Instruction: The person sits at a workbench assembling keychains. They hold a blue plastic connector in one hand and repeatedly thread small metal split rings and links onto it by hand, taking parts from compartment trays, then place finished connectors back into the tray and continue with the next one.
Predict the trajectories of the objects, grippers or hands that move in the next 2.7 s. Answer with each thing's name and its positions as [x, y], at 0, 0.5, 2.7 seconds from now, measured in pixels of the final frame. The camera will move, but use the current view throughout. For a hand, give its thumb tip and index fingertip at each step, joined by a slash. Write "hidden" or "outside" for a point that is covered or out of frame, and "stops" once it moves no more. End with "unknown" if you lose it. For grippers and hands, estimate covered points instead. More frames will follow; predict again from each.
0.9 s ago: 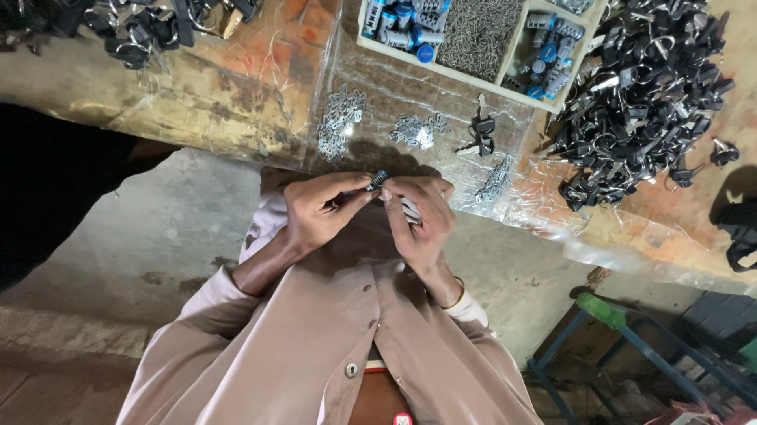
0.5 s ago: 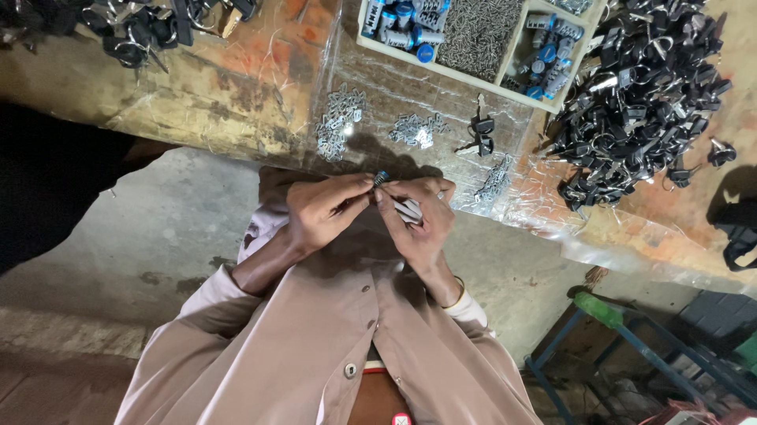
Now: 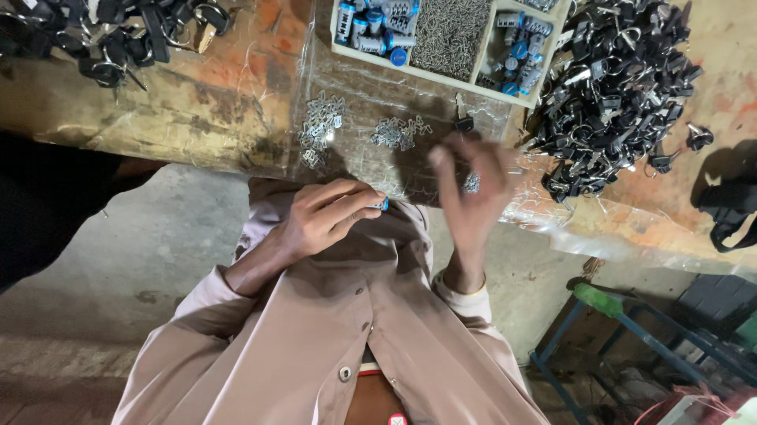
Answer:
black-headed keys on a ring: [464, 122] [497, 205] hidden
left hand: [376, 212]/[377, 196] [367, 190]/[376, 180] outside
right hand: [431, 160]/[443, 149] [493, 204]/[503, 190] [525, 136]/[546, 123]

